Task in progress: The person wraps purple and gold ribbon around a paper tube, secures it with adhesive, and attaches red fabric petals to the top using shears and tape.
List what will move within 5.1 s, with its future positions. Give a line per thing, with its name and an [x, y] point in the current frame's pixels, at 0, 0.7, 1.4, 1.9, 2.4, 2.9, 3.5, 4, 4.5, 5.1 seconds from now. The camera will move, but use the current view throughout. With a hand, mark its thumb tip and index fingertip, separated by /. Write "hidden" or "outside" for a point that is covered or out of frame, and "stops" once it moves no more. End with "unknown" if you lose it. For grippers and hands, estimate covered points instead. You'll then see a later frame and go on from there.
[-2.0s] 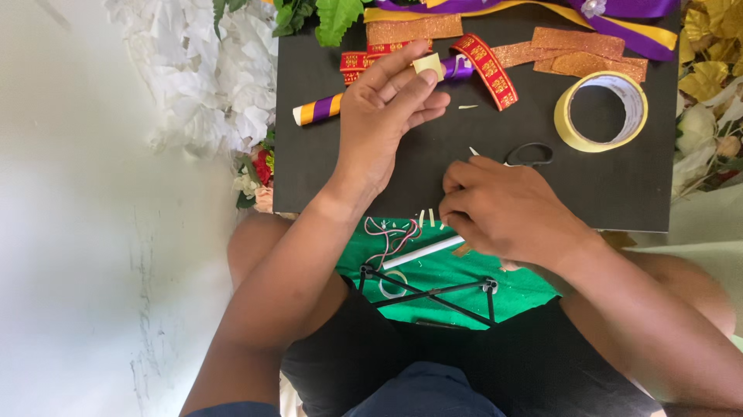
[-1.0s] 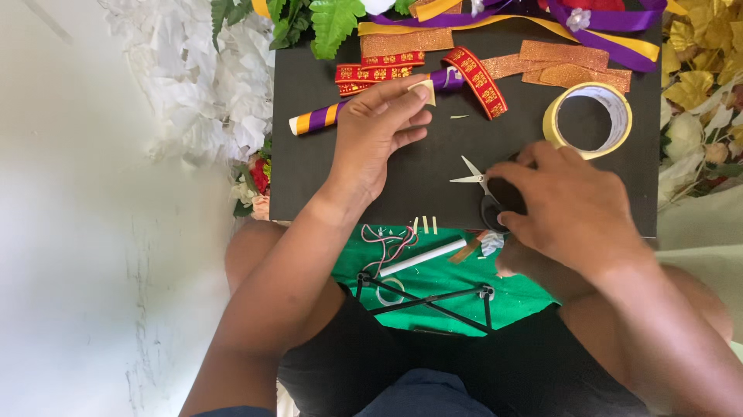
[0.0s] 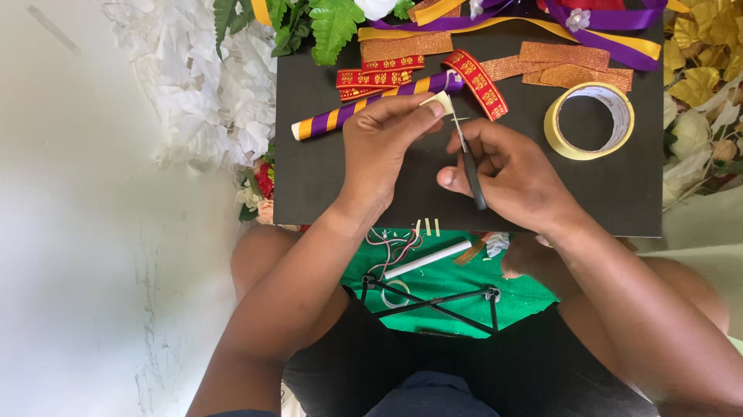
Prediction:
black-handled scissors: [468, 162] [470, 160] [476, 165] [492, 196] [505, 194] [498, 179] [498, 179] [498, 179] [491, 183] [485, 161]
square piece of pale yellow tape: [439, 103] [442, 108] [417, 76] [470, 126] [463, 96] [467, 105] [434, 98] [430, 97] [438, 95] [444, 103]
thin pale yellow tape strip: hidden hidden [449, 119] [459, 173] [469, 149] [476, 150] [446, 231] stops
left hand: [446, 109]/[433, 93] [450, 112]/[440, 93] [424, 102]/[411, 61] [459, 166]/[473, 91] [462, 143]/[456, 66] [466, 143]/[461, 77] [437, 105]/[436, 79] [431, 103]/[430, 84] [433, 99]/[431, 81] [446, 106]/[436, 91]
right hand: [442, 178]/[448, 153] [442, 175]/[452, 151] [450, 189]/[463, 157] [472, 233]/[472, 205] [511, 218]/[515, 192] [476, 160]/[474, 150] [450, 218]/[460, 235] [445, 219]/[444, 195] [516, 199]/[494, 160] [459, 177]/[464, 147]

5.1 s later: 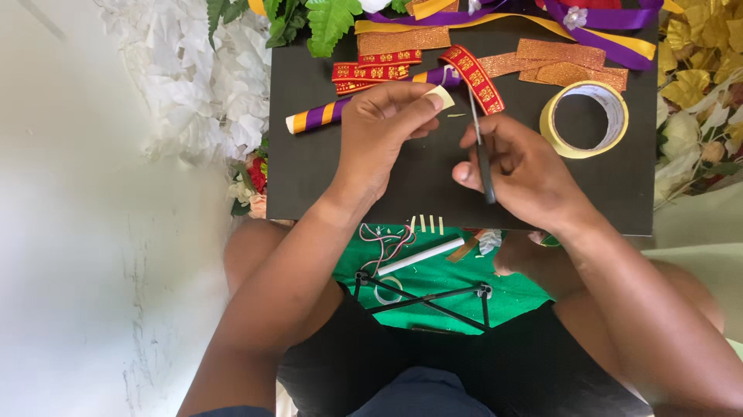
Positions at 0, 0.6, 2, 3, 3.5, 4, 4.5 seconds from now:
black-handled scissors: [482, 156] [464, 162] [477, 182] [504, 182] [493, 178] stops
square piece of pale yellow tape: [440, 98] [443, 106] [460, 92] [458, 83] [460, 89] [423, 81] [415, 81]
thin pale yellow tape strip: hidden hidden [446, 145] [469, 136] [470, 129] [447, 228] [448, 226]
left hand: [442, 101]/[433, 86] [447, 111]/[441, 95] [443, 139]/[450, 67] [460, 130]/[446, 52] [464, 132]/[450, 57] [421, 85]/[421, 61] [416, 91]/[411, 71]
right hand: [454, 173]/[459, 143] [447, 168]/[446, 148] [461, 210]/[457, 181] [497, 189]/[488, 164] [481, 133]/[484, 133] [457, 222]/[456, 228] [512, 211]/[510, 160]

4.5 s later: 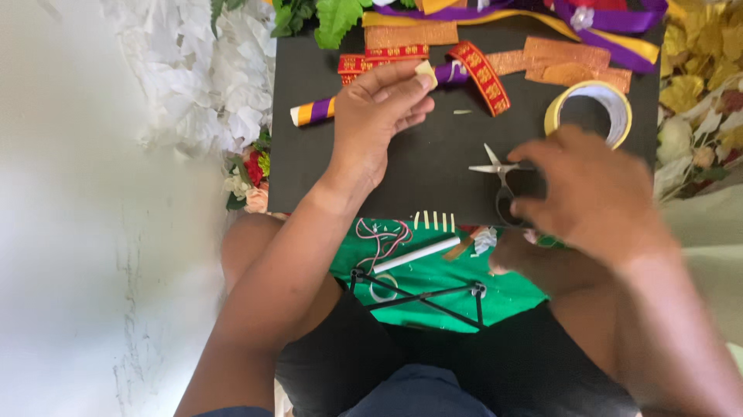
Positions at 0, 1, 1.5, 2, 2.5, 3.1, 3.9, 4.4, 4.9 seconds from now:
black-handled scissors: [509, 178] [490, 154] [475, 162] [477, 163] [484, 161] [509, 211] [493, 173] stops
square piece of pale yellow tape: [426, 75] [454, 99] [456, 108] [456, 106] [432, 72] [472, 89] [473, 85] [417, 63] [413, 64]
thin pale yellow tape strip: hidden hidden hidden hidden [462, 116] [472, 142] [479, 135] [410, 208] [406, 225]
left hand: [427, 85]/[422, 65] [451, 100]/[445, 95] [457, 110]/[447, 105] [457, 109]/[449, 105] [436, 95]/[429, 54] [467, 132]/[464, 38] [470, 126]/[458, 45] [413, 76]/[404, 37] [412, 73]/[410, 55]
right hand: [516, 209]/[515, 158] [459, 174]/[465, 153] [449, 175]/[456, 158] [445, 175]/[455, 153] [458, 188]/[462, 158] [483, 239]/[464, 212] [484, 147]/[486, 122] [422, 196]/[420, 207] [410, 214]/[410, 196]

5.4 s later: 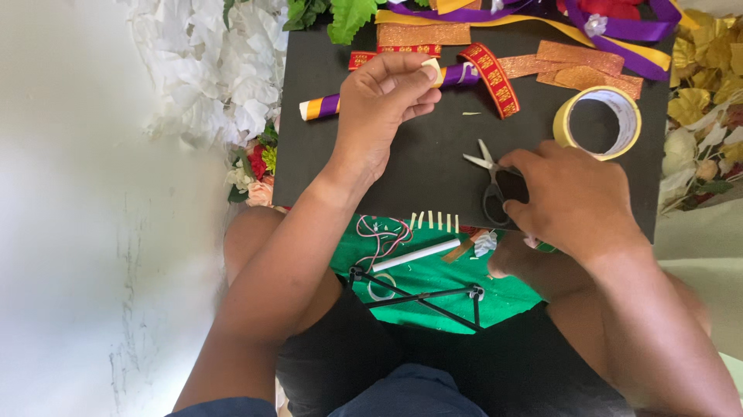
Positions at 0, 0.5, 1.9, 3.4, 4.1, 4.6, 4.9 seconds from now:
black-handled scissors: [499, 175] [493, 168] [484, 152] [491, 155] [496, 185] [497, 184] [505, 192]
square piece of pale yellow tape: [431, 70] [445, 74] [463, 94] [430, 61] [486, 96] [496, 115] [513, 129]
thin pale yellow tape strip: hidden hidden hidden [465, 108] [460, 159] [462, 163] [468, 174]
left hand: [434, 71]/[428, 68] [446, 76]/[438, 68] [460, 101]/[454, 89] [427, 74]/[416, 30] [469, 144]/[479, 51] [467, 155]/[501, 80] [478, 168]/[516, 94]
right hand: [511, 204]/[506, 167] [516, 176]/[492, 160] [446, 166]/[454, 151] [454, 179]/[462, 147] [470, 222]/[468, 180] [470, 221]/[469, 181] [482, 237]/[465, 190]

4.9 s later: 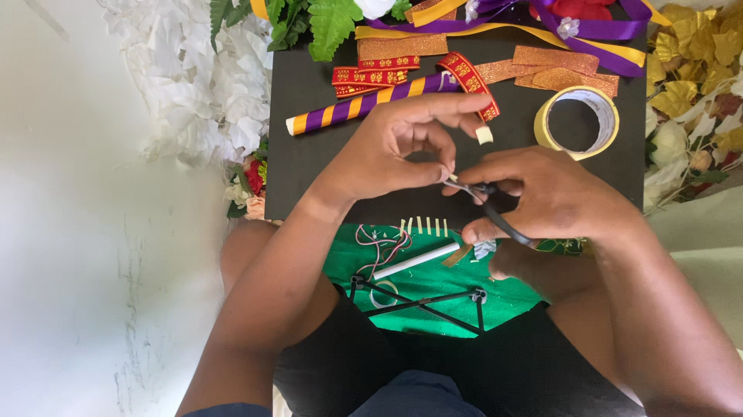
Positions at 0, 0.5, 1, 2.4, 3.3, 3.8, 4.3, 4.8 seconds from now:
black-handled scissors: [481, 195] [500, 172] [478, 171] [469, 164] [455, 131] [464, 159] [462, 156] [460, 152]
square piece of pale yellow tape: [484, 134] [475, 105] [471, 105] [429, 95] [423, 91] [431, 97] stops
thin pale yellow tape strip: [453, 178] [462, 156] [461, 152] [457, 225] stops
left hand: [454, 173]/[483, 101] [458, 157]/[466, 77] [457, 151]/[464, 76] [427, 93]/[425, 88] [421, 95]/[416, 81] [432, 101]/[416, 81] [437, 105]/[422, 89] [435, 106]/[420, 87]
right hand: [465, 240]/[448, 195] [480, 208]/[506, 157] [489, 198]/[486, 164] [489, 178]/[489, 160] [466, 167]/[449, 112] [448, 173]/[449, 138] [444, 169]/[446, 136] [440, 170]/[448, 134]

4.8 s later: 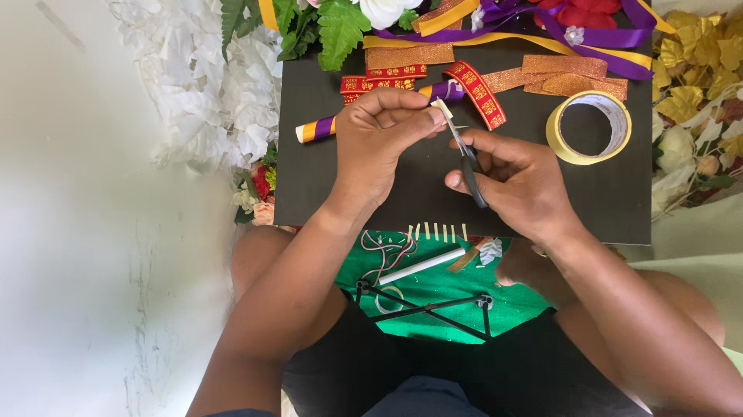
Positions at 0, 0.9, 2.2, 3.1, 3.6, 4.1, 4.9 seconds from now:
black-handled scissors: [467, 161] [479, 179] [490, 179] stops
square piece of pale yellow tape: [439, 108] [452, 92] [458, 105] [460, 111] [418, 84] [401, 84] [435, 97]
thin pale yellow tape strip: hidden [448, 144] [468, 144] [472, 143] [411, 222] [407, 236] [409, 234]
left hand: [441, 116]/[427, 98] [442, 135]/[438, 60] [461, 139]/[449, 71] [465, 140]/[453, 74] [416, 94]/[411, 64] [400, 93]/[395, 68] [433, 99]/[429, 91]
right hand: [447, 178]/[454, 143] [464, 206]/[467, 171] [482, 143]/[481, 144] [476, 148]/[475, 139] [415, 212]/[418, 217] [400, 225]/[413, 217] [515, 205]/[491, 164]

